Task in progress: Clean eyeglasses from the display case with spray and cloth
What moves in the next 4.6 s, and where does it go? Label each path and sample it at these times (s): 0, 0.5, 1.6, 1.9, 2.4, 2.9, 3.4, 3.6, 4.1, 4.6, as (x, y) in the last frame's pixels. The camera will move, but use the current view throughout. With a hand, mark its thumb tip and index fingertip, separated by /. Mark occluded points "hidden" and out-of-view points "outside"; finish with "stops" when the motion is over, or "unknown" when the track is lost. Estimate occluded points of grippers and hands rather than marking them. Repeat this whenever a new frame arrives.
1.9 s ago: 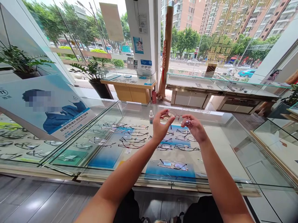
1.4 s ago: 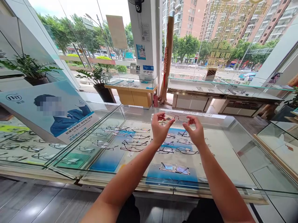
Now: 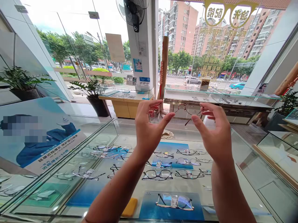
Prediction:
right hand: (193, 116)/(200, 105) (195, 115)/(201, 105) (196, 114)/(203, 108) stops

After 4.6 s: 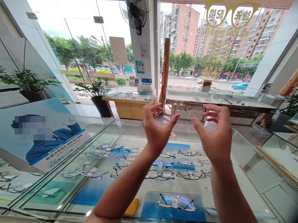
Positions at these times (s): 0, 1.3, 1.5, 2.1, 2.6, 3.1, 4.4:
thin-rimmed eyeglasses: (183, 110) (180, 111) (179, 111) (177, 111) (178, 112) (176, 111) (184, 119)
left hand: (179, 115)/(162, 105) (176, 114)/(159, 105) (176, 113)/(158, 104) (173, 112)/(156, 104) (175, 114)/(157, 106) (176, 114)/(158, 106) (182, 121)/(174, 108)
right hand: (195, 118)/(205, 108) (192, 119)/(201, 109) (193, 119)/(200, 109) (197, 117)/(197, 111) (201, 111)/(198, 111) (203, 111)/(200, 111) (189, 119)/(187, 122)

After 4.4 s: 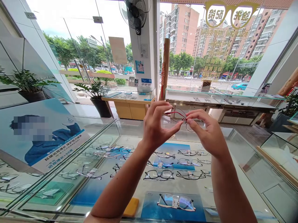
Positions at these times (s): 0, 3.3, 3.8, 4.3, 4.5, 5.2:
thin-rimmed eyeglasses: (183, 120) hidden hidden (95, 141) (141, 136) (174, 143)
left hand: (182, 122)/(174, 109) (97, 167)/(102, 160) (113, 156)/(107, 158) (101, 146)/(96, 151) (138, 140)/(136, 141) (174, 144)/(172, 145)

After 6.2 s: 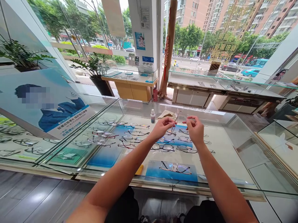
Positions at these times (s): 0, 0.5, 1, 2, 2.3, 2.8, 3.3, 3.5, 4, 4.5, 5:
thin-rimmed eyeglasses: (176, 121) (179, 120) (179, 123) (176, 118) (175, 118) (175, 121) (177, 119) (181, 119) (182, 118) (186, 116) (184, 119)
small spray bottle: (153, 116) (153, 116) (153, 116) (153, 116) (153, 116) (153, 116) (153, 116) (153, 116) (153, 116) (163, 115) (160, 118)
left hand: (176, 123)/(174, 124) (177, 125)/(175, 126) (179, 126)/(177, 127) (170, 115)/(168, 117) (167, 114)/(166, 116) (175, 122)/(174, 123) (172, 121)/(174, 120) (161, 117)/(160, 111) (161, 117)/(158, 110) (167, 114)/(166, 110) (155, 105)/(163, 120)
right hand: (187, 119)/(187, 120) (185, 121)/(186, 119) (182, 122)/(183, 117) (187, 122)/(186, 118) (186, 121)/(187, 118) (175, 126)/(174, 120) (176, 126)/(174, 122) (179, 125)/(176, 122) (181, 123)/(178, 121) (184, 121)/(180, 120) (183, 121)/(179, 121)

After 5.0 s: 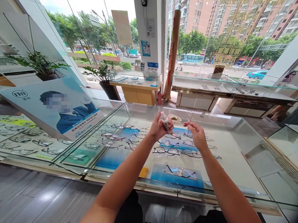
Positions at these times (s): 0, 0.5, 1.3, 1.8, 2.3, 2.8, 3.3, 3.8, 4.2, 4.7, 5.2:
thin-rimmed eyeglasses: (189, 123) (184, 125) (184, 125) (187, 125) (189, 123) (189, 122) (194, 122) (197, 121) (199, 119) (198, 120) (190, 124)
small spray bottle: (165, 122) (169, 125) (175, 128) (175, 129) (158, 115) (155, 119) stops
beige cleaning cloth: (175, 119) (175, 119) (175, 119) (175, 119) (175, 119) (175, 119) (175, 119) (177, 118) (182, 100) (183, 118) (180, 121)
left hand: (161, 110)/(169, 124) (171, 118)/(173, 128) (176, 122)/(176, 131) (177, 124)/(176, 132) (160, 117)/(159, 116) (157, 121)/(155, 119) (167, 120)/(170, 116) (173, 119)/(172, 118) (179, 99)/(178, 98) (178, 109)/(177, 107) (176, 118)/(176, 114)
right hand: (188, 125)/(184, 124) (185, 128)/(179, 129) (186, 127)/(181, 127) (189, 125)/(184, 124) (191, 124)/(186, 123) (191, 123)/(186, 123) (194, 121)/(190, 120) (196, 120)/(191, 120) (199, 119)/(193, 118) (198, 120)/(192, 119) (190, 124)/(185, 124)

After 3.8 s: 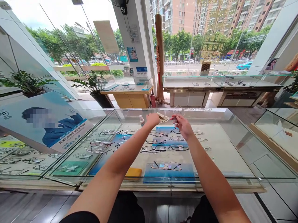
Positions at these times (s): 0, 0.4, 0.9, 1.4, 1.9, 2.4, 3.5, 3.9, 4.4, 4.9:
thin-rimmed eyeglasses: (177, 117) (179, 115) (178, 116) (170, 121) (167, 122) (166, 123) (164, 125) (163, 128) stops
beige cleaning cloth: (162, 117) (158, 100) (159, 116) (158, 119) (158, 118) (159, 121) (158, 125) (162, 123) (163, 122) (162, 124)
left hand: (160, 119)/(160, 118) (160, 99)/(159, 98) (158, 109)/(159, 107) (158, 117)/(159, 114) (160, 120)/(161, 116) (160, 121)/(164, 116) (164, 119)/(162, 123) (163, 120)/(162, 126) stops
right hand: (176, 116)/(173, 117) (178, 115)/(175, 115) (177, 116)/(173, 116) (170, 121)/(166, 121) (168, 121)/(165, 123) (167, 123)/(163, 125) (162, 127)/(160, 130) (162, 127)/(160, 130) (164, 126)/(161, 129) (161, 128)/(160, 132)

